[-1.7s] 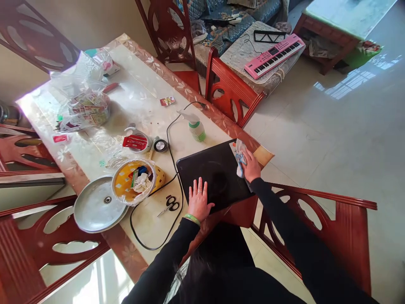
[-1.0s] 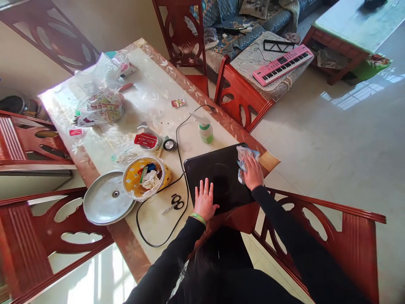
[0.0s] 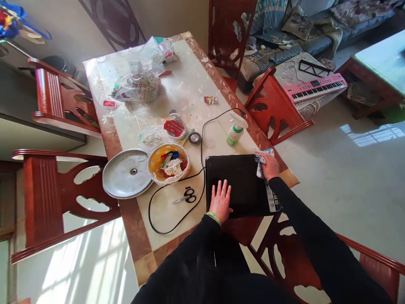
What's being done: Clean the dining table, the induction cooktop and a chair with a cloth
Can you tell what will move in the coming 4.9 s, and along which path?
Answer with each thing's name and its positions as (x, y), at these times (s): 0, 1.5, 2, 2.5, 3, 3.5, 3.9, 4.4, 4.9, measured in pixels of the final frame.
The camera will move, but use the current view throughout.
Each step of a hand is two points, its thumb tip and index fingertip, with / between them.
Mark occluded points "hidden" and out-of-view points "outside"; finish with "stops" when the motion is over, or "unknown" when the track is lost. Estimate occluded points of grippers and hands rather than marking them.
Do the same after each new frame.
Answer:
white and blue cloth: (262, 160) (217, 184) (215, 190) (214, 186) (214, 181) (214, 181) (215, 178) (212, 239) (232, 201)
right hand: (258, 162)/(253, 154) (215, 192)/(205, 185) (216, 201)/(205, 195) (231, 198)/(228, 187) (232, 209)/(231, 189) (236, 211)/(231, 188) (236, 211)/(231, 188) (231, 212)/(231, 189) (230, 208)/(228, 192)

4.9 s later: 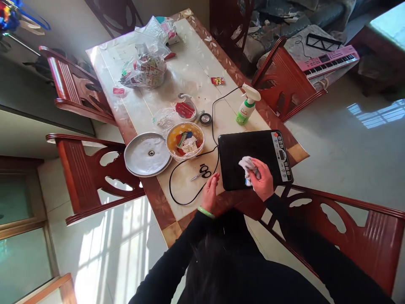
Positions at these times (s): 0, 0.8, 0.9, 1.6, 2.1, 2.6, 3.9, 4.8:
white and blue cloth: (248, 168) (231, 178) (229, 179) (232, 182) (248, 155) (252, 148) (229, 167) (280, 170)
black power cord: (198, 158) (198, 158) (198, 158) (198, 158) (198, 158) (198, 158) (198, 158) (209, 141)
left hand: (215, 178)/(219, 173) (233, 161)/(234, 157) (232, 160)/(233, 157) (234, 159)/(234, 157) (234, 158)/(233, 158) (232, 155)/(233, 148) (212, 177)/(213, 171) (220, 138)/(216, 133)
right hand: (247, 174)/(244, 162) (224, 190)/(218, 186) (223, 185)/(216, 180) (227, 190)/(222, 189) (238, 167)/(236, 156) (242, 154)/(242, 142) (225, 176)/(220, 170) (276, 178)/(274, 166)

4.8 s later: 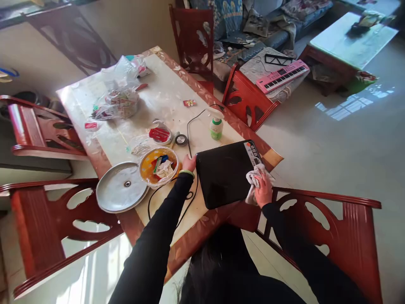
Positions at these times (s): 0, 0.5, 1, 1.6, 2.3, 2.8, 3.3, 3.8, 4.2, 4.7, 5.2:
white and blue cloth: (256, 181) (241, 158) (250, 162) (233, 160) (235, 174) stops
black power cord: (190, 160) (188, 167) (184, 177) (195, 179) (211, 184) (128, 171) (209, 178) (227, 181) (187, 208) (181, 159) (207, 154)
right hand: (257, 187)/(252, 176) (241, 159)/(236, 150) (250, 161)/(249, 152) (228, 162)/(225, 152) (226, 161)/(216, 172) (184, 202)/(181, 218) (205, 167)/(201, 165) (211, 175)/(203, 160) (177, 181)/(172, 177) (189, 134)/(194, 143) (221, 141)/(217, 143)

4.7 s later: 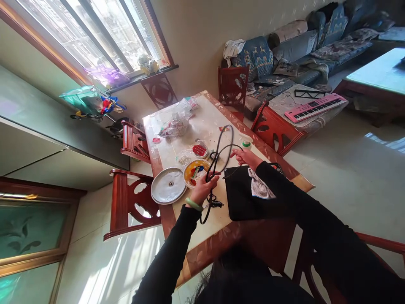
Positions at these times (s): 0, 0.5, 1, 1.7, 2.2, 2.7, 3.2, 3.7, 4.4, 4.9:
white and blue cloth: (260, 185) (260, 185) (261, 175) (256, 176) (256, 176) (256, 176) (256, 176) (238, 186) (235, 175) (276, 186)
black power cord: (215, 169) (239, 166) (219, 179) (243, 194) (238, 212) (231, 195) (224, 193) (219, 193) stops
left hand: (222, 176)/(222, 175) (239, 172)/(238, 177) (224, 184)/(223, 182) (240, 185)/(243, 189) (229, 194)/(240, 184) (226, 194)/(228, 186) (226, 188)/(224, 191) (222, 190)/(223, 194) (219, 187)/(218, 193) (218, 189)/(217, 195)
right hand: (228, 149)/(230, 156) (250, 157)/(247, 159) (256, 181)/(256, 172) (243, 186)/(240, 197) (226, 206)/(230, 209) (226, 209)/(232, 211) (238, 190)/(237, 184) (236, 193)/(226, 185) (229, 183)/(223, 175) (272, 183)/(270, 172)

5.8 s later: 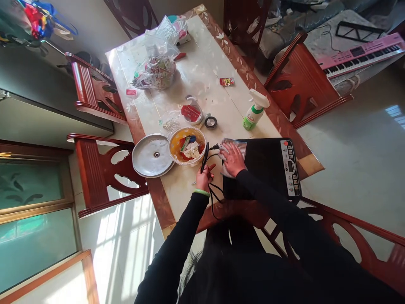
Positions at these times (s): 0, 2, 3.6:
white and blue cloth: (233, 155) (299, 209) outside
black induction cooktop: (261, 169) (251, 210) outside
black power cord: (210, 173) (202, 214) outside
left hand: (210, 162)/(209, 167) (215, 230)/(211, 204) outside
right hand: (225, 160)/(220, 152) (305, 195)/(307, 189) outside

